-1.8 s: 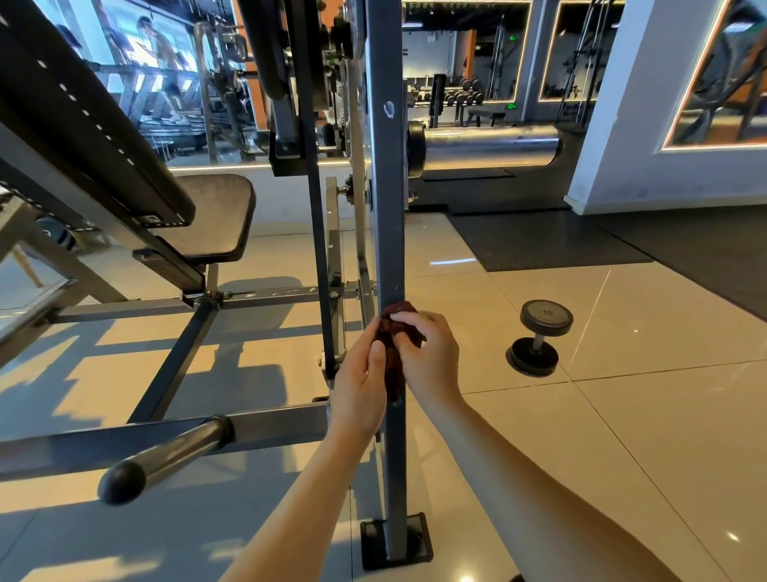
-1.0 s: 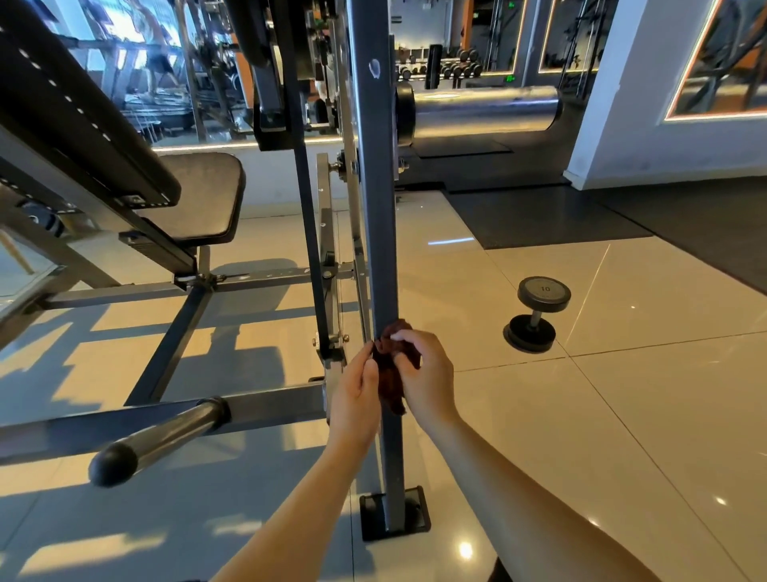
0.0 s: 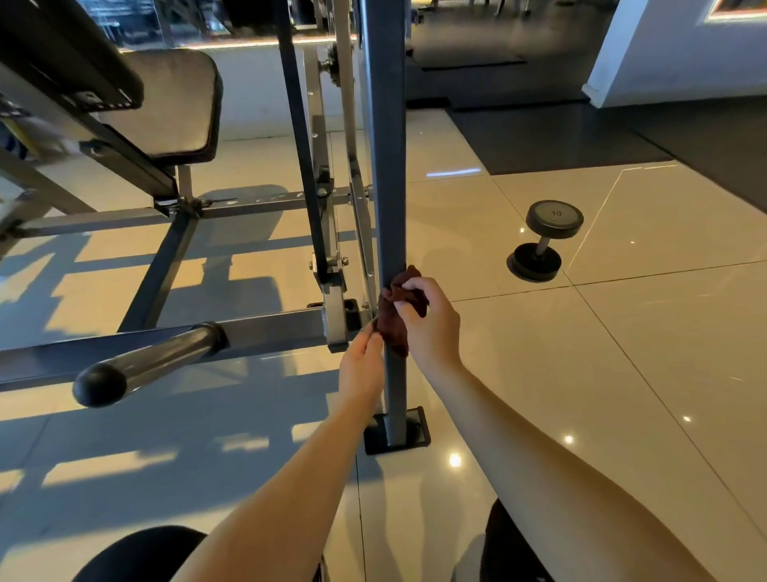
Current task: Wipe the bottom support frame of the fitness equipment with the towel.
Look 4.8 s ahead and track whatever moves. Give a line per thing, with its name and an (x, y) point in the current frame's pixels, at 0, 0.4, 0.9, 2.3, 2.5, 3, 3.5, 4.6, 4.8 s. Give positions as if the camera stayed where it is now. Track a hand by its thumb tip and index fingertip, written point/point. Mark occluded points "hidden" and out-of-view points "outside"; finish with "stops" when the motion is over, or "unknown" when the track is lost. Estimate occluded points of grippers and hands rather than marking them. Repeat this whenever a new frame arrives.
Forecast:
dark reddish-brown towel: (395, 308) (399, 268) (387, 136) outside outside outside outside outside outside
left hand: (375, 334)/(375, 318) (379, 274)/(390, 259) (373, 138)/(374, 132) outside outside outside outside outside outside
right hand: (401, 298)/(402, 284) (406, 263)/(404, 245) (404, 116)/(397, 106) outside outside outside outside outside outside

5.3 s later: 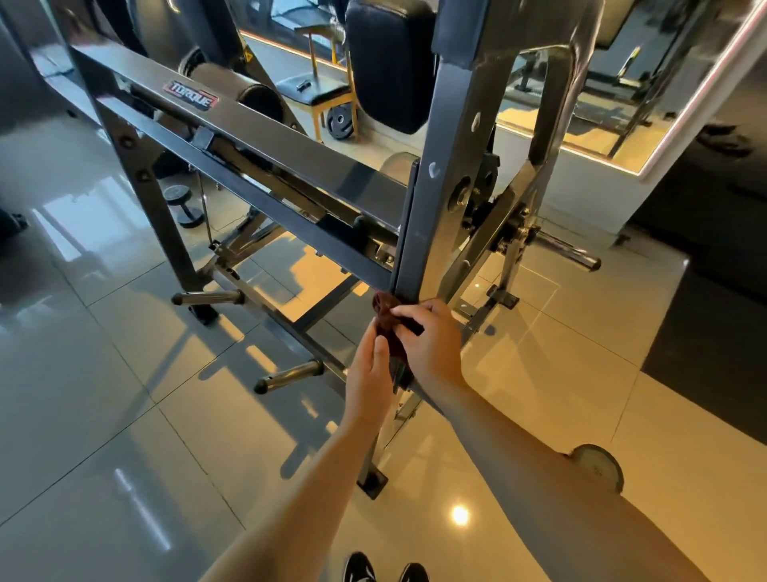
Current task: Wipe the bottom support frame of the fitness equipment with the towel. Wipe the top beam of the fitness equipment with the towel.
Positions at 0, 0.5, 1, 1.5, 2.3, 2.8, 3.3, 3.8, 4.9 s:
dark reddish-brown towel: (388, 324) (391, 335) (395, 347) (410, 314) (419, 345) (434, 295) (438, 219) (440, 188) (433, 200)
left hand: (384, 342)/(388, 320) (377, 329)/(385, 313) (394, 352)/(387, 320) (398, 325)/(386, 293) (413, 343)/(400, 318) (431, 286)/(410, 261) (440, 219)/(430, 185) (434, 191)/(427, 156) (431, 201)/(436, 165)
right hand: (397, 322)/(395, 309) (402, 334)/(396, 321) (404, 340)/(398, 324) (432, 296)/(435, 279) (436, 317)/(432, 290) (459, 275)/(449, 256) (474, 200)/(471, 173) (476, 197)/(457, 187) (462, 206)/(461, 179)

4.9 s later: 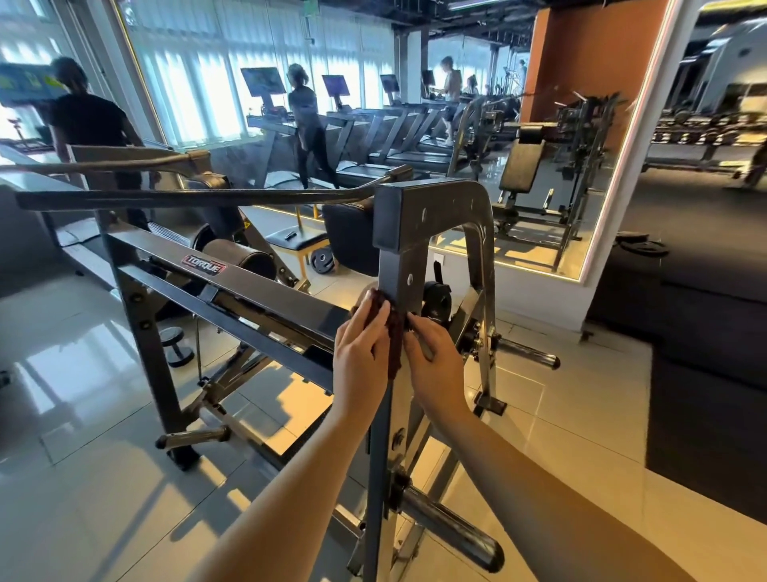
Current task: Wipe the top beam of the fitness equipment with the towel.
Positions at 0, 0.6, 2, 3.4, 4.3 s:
dark reddish-brown towel: (388, 331) (384, 343) (397, 329) (420, 297) (416, 300)
left hand: (386, 332)/(387, 307) (385, 359)/(387, 333) (393, 335)/(389, 307) (395, 319)/(384, 282) (394, 320)/(388, 290)
right hand: (410, 333)/(408, 314) (407, 333)/(410, 314) (416, 334)/(405, 316) (418, 289)/(414, 264) (415, 301)/(413, 273)

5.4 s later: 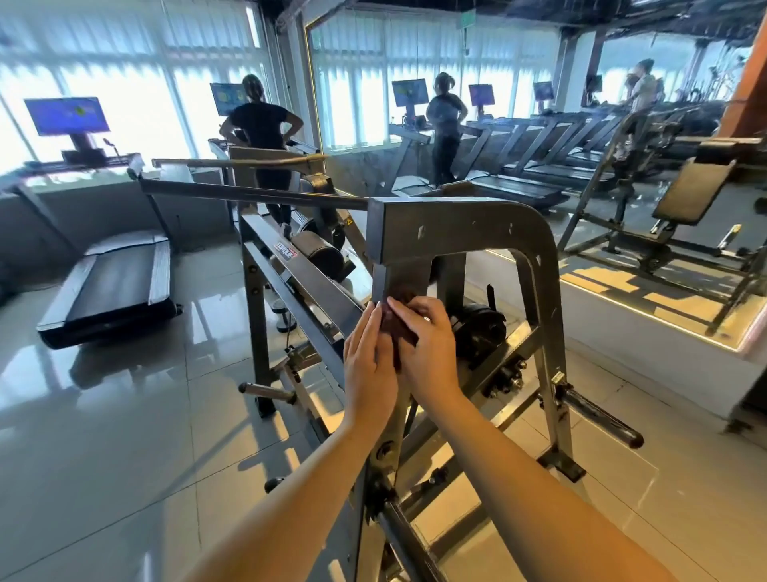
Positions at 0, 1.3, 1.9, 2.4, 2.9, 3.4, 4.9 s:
dark reddish-brown towel: (401, 322) (414, 322) (448, 257) (446, 247) (427, 254) (416, 253) (413, 254)
left hand: (382, 332)/(379, 304) (387, 335)/(381, 305) (403, 278)/(400, 243) (408, 271)/(396, 236) (413, 267)/(407, 230) (408, 270)/(395, 233) (406, 268)/(384, 233)
right hand: (393, 326)/(390, 301) (417, 314)/(419, 286) (453, 258)/(450, 227) (449, 239)/(448, 217) (432, 248)/(426, 228) (420, 259)/(408, 241) (418, 261)/(405, 246)

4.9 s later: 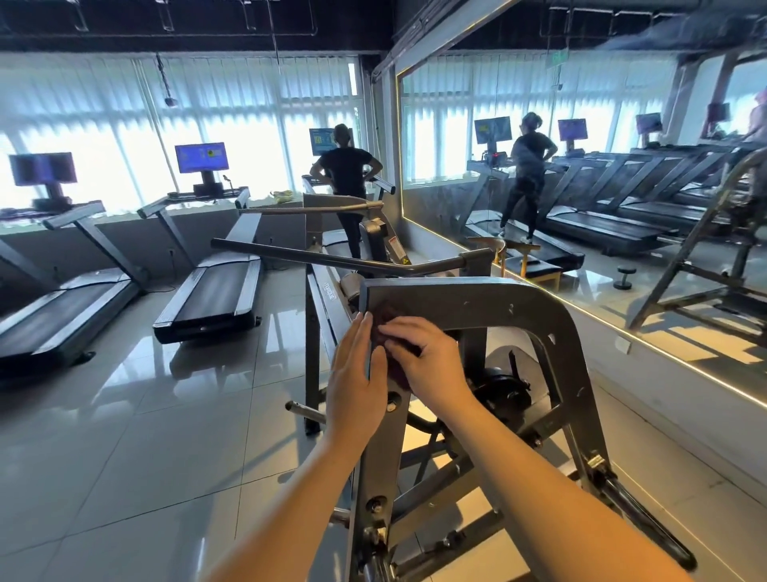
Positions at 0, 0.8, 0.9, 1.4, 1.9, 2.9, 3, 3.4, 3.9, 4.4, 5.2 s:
dark reddish-brown towel: (389, 334) (387, 281) (401, 277) (408, 279) (390, 273) (398, 295) (410, 301) (376, 274) (442, 283) (486, 276) (472, 276)
left hand: (380, 346)/(366, 312) (375, 307)/(374, 282) (376, 309)/(374, 282) (377, 306)/(378, 282) (387, 320)/(372, 282) (391, 348)/(384, 311) (390, 350)/(385, 313) (379, 319)/(371, 284) (423, 327)/(422, 292) (440, 316)/(435, 286) (438, 303)/(434, 285)
right hand: (394, 340)/(383, 326) (393, 270)/(375, 275) (414, 270)/(395, 272) (419, 270)/(401, 270) (398, 282)/(381, 277) (402, 316)/(393, 293) (415, 323)/(405, 300) (383, 274)/(364, 270) (443, 302)/(432, 279) (491, 279)/(471, 276) (480, 280)/(460, 276)

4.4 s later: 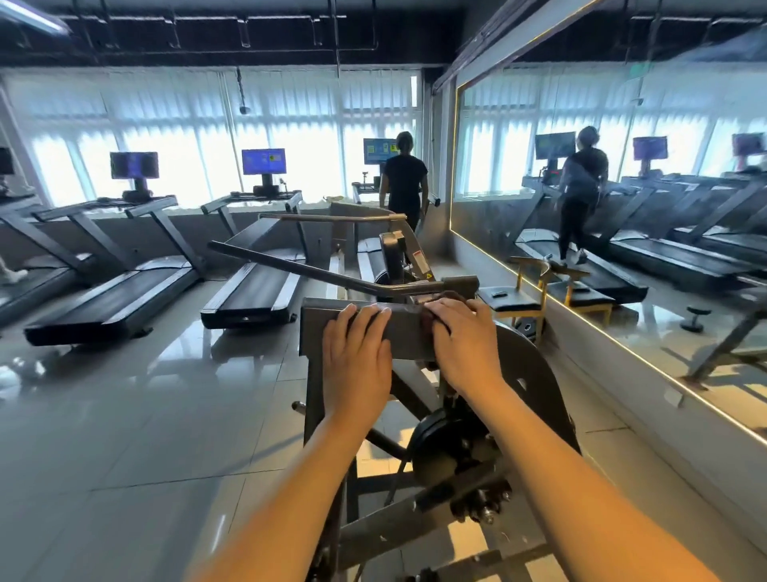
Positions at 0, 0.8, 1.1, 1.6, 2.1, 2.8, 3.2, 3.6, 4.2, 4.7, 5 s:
dark reddish-brown towel: (436, 307) (422, 306) (414, 303) (424, 306) (455, 307) (434, 313) (431, 324) (422, 405) (370, 339) (429, 352) (398, 353)
left hand: (383, 343)/(380, 312) (382, 330)/(382, 311) (382, 331)/(385, 314) (382, 333)/(385, 312) (383, 335)/(387, 314) (379, 338)/(386, 310) (383, 340)/(389, 314) (405, 380)/(404, 349) (372, 361)/(363, 321) (439, 375)/(429, 344) (407, 365)/(391, 332)
right hand: (438, 312)/(424, 306) (426, 311)/(413, 303) (412, 310)/(400, 304) (424, 314)/(412, 305) (452, 321)/(446, 301) (437, 331)/(427, 305) (437, 338)/(429, 305) (439, 378)/(430, 359) (435, 341)/(425, 315) (446, 338)/(434, 309) (454, 339)/(441, 308)

